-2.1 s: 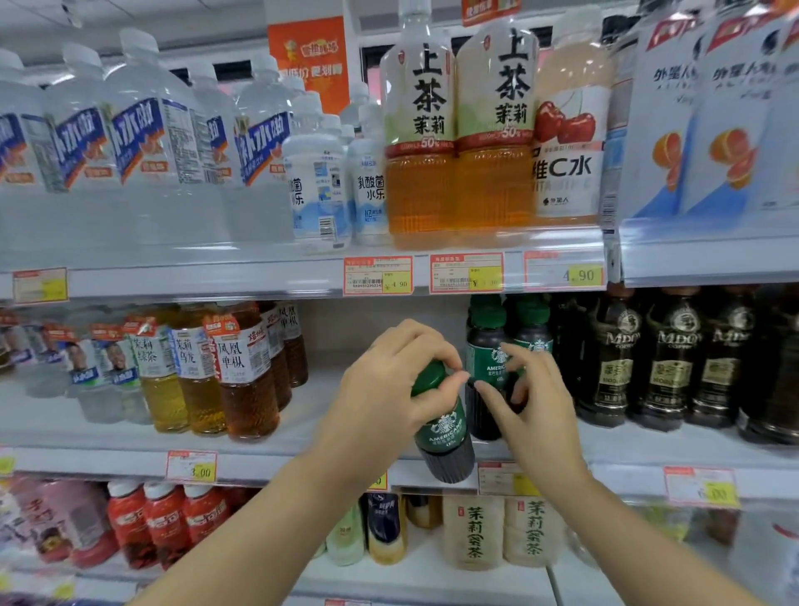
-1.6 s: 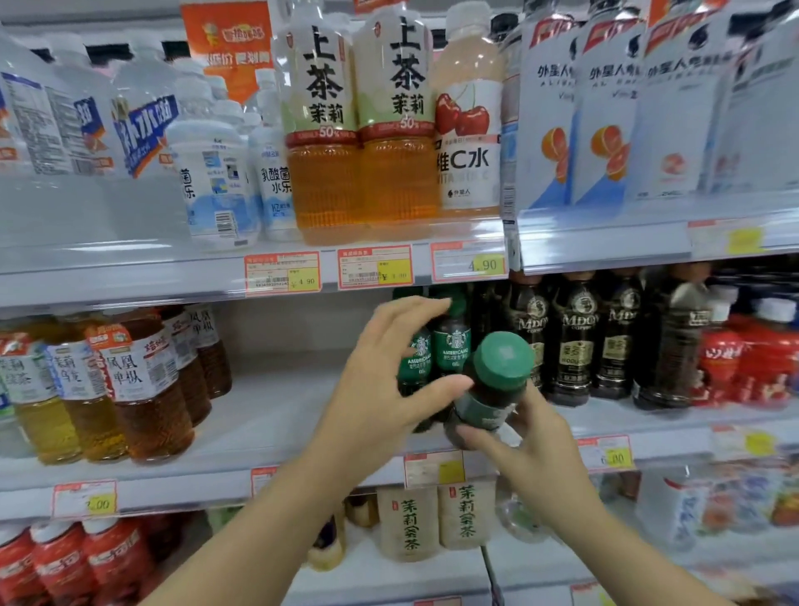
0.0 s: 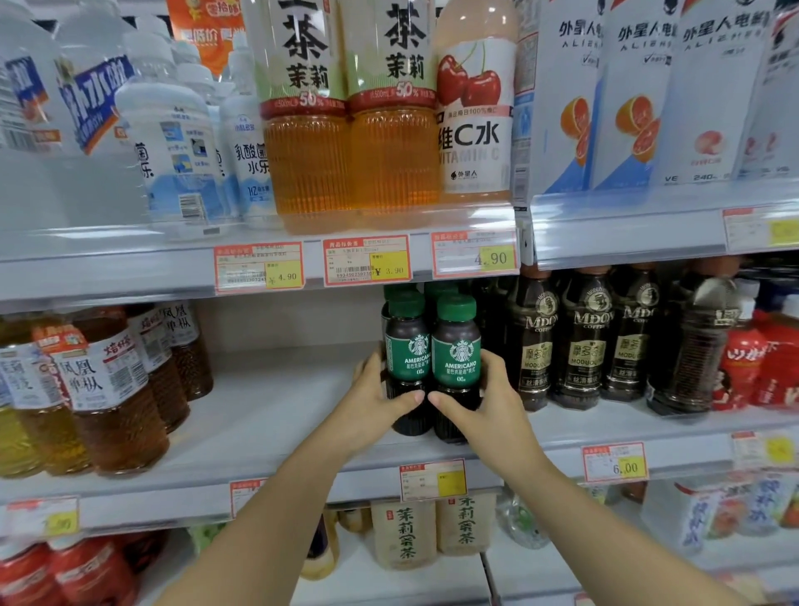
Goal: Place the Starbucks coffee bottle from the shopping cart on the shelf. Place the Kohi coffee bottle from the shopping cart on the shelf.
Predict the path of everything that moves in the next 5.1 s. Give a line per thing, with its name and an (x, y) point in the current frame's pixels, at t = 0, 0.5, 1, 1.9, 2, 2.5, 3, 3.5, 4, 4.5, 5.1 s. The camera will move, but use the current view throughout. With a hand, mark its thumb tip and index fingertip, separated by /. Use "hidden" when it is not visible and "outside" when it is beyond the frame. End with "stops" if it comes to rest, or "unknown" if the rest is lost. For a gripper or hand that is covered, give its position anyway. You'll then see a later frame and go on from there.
left hand: (423, 387)/(404, 338) (423, 394)/(402, 347) (420, 394)/(405, 353) (416, 392)/(404, 344) (416, 390)/(404, 345) (414, 388)/(404, 341) (414, 387)/(401, 339) (295, 488)/(309, 441) outside outside outside
right hand: (429, 396)/(459, 346) (495, 305)/(459, 304) (468, 304)/(427, 318) (433, 395)/(452, 314) (434, 393)/(453, 312) (431, 396)/(456, 308) (441, 394)/(452, 319) (349, 491)/(335, 474) outside outside outside

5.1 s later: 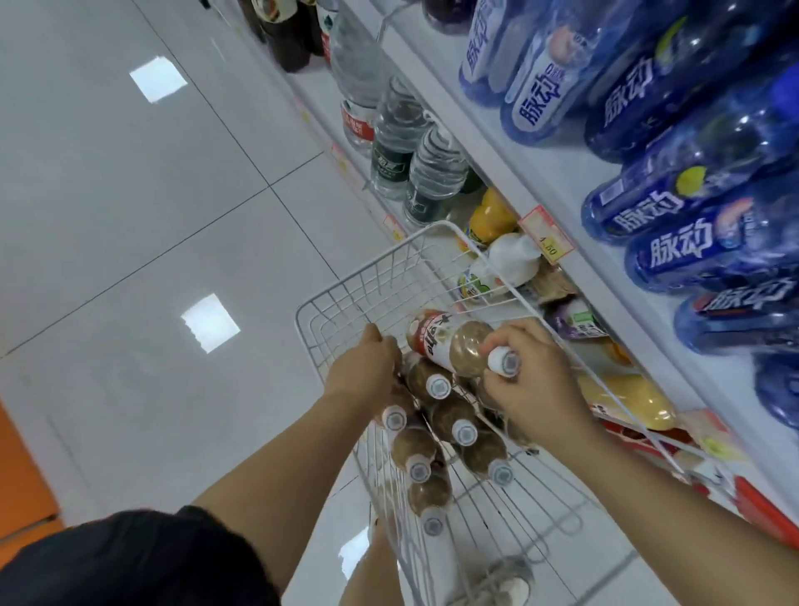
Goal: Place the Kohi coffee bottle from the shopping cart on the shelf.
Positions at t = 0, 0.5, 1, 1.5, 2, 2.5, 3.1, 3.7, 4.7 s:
Kohi coconut latte bottle with white cap: (392, 360) (537, 466) hidden hidden hidden hidden hidden hidden hidden
Kohi coconut latte bottle with white cap: (457, 342) outside hidden hidden hidden hidden hidden hidden hidden
left hand: (388, 377)/(390, 352) (566, 485)/(574, 426) unknown
right hand: (484, 375)/(480, 354) outside unknown

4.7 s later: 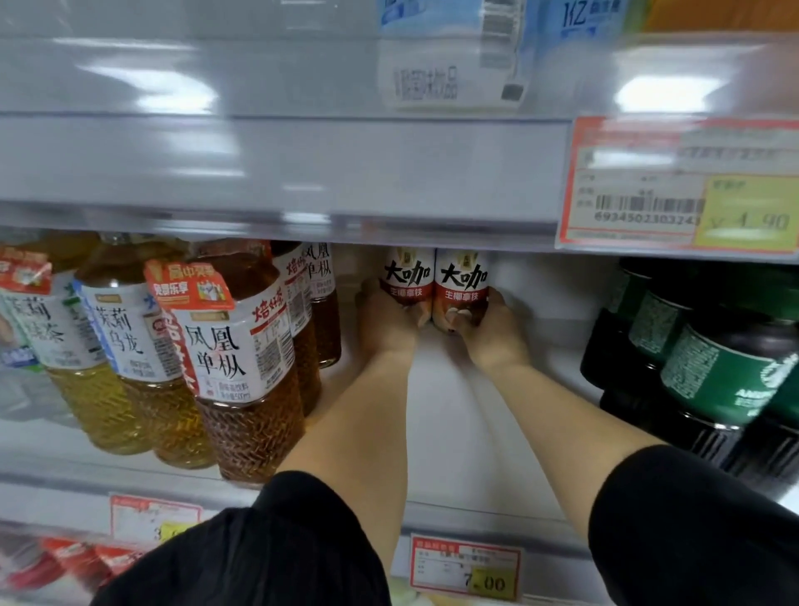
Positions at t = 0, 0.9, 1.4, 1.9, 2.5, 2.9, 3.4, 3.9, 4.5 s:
Kohi coconut latte bottle with white cap: hidden hidden outside outside outside outside outside (401, 471) (405, 368)
Kohi coconut latte bottle with white cap: hidden hidden outside outside outside outside hidden (629, 580) (496, 397)
left hand: (425, 309)/(388, 289) (326, 600)/(344, 554) outside outside outside outside outside (428, 454)/(414, 391) (417, 241)/(401, 243)
right hand: (450, 311)/(467, 296) (364, 599)/(342, 573) outside outside outside outside unknown

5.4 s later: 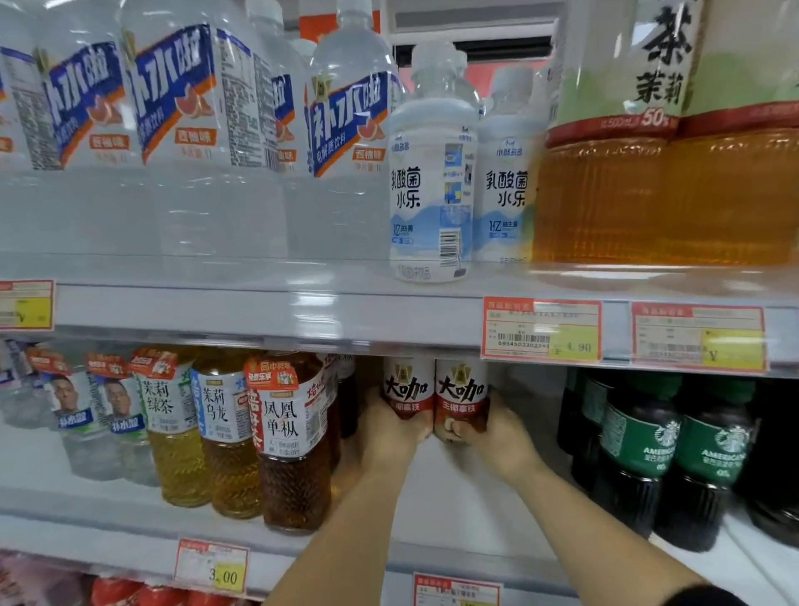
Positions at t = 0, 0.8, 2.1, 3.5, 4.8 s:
Kohi coconut latte bottle with white cap: (408, 394) (409, 385) hidden (357, 504) hidden
Kohi coconut latte bottle with white cap: (462, 397) (459, 390) hidden (411, 512) hidden
Kohi coconut latte bottle with white cap: outside outside outside outside (416, 444)
Kohi coconut latte bottle with white cap: hidden hidden outside outside (511, 477)
left hand: (436, 412)/(394, 390) (443, 412)/(406, 389) outside outside (426, 375)/(416, 372)
right hand: (450, 427)/(467, 391) (449, 425)/(476, 398) outside outside (499, 378)/(507, 351)

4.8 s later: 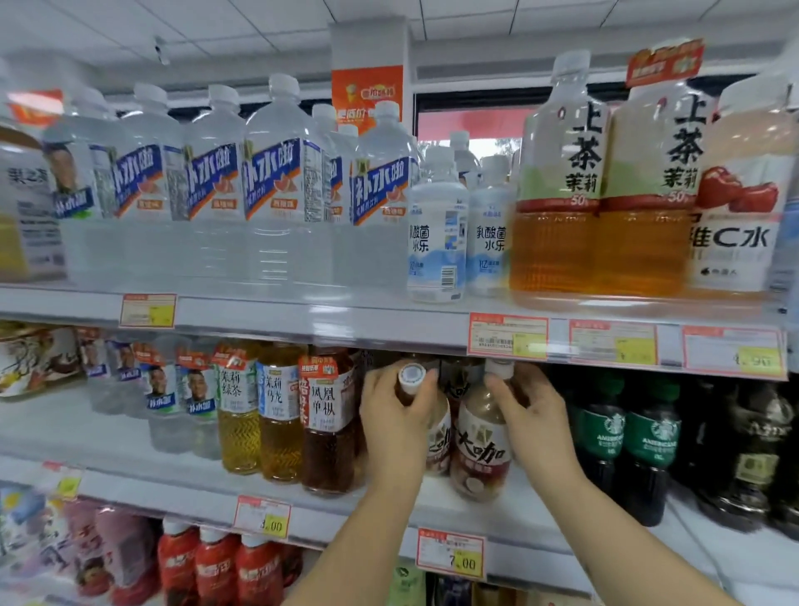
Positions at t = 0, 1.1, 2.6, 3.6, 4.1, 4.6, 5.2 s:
Kohi coconut latte bottle with white cap: (422, 419) (426, 413) (419, 383) stops
Kohi coconut latte bottle with white cap: (483, 431) (474, 429) (468, 392) stops
left hand: (431, 370)/(423, 369) (435, 414)/(415, 376) outside outside outside outside (302, 568)/(308, 526)
right hand: (483, 373)/(489, 354) (457, 470)/(487, 426) outside outside outside outside (415, 557)/(418, 524)

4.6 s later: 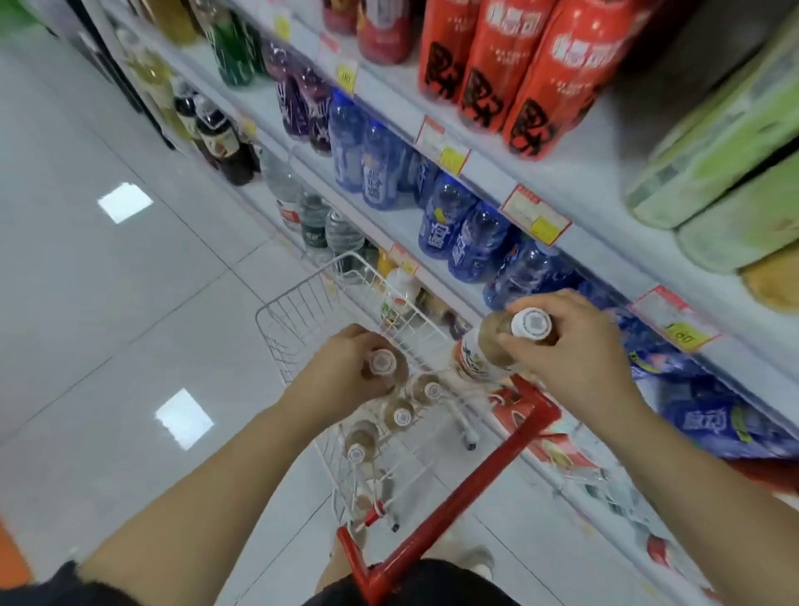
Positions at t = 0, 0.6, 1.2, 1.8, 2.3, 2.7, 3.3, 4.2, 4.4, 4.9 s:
Kohi coconut latte bottle with white cap: (386, 366) outside hidden hidden outside hidden hidden hidden hidden hidden

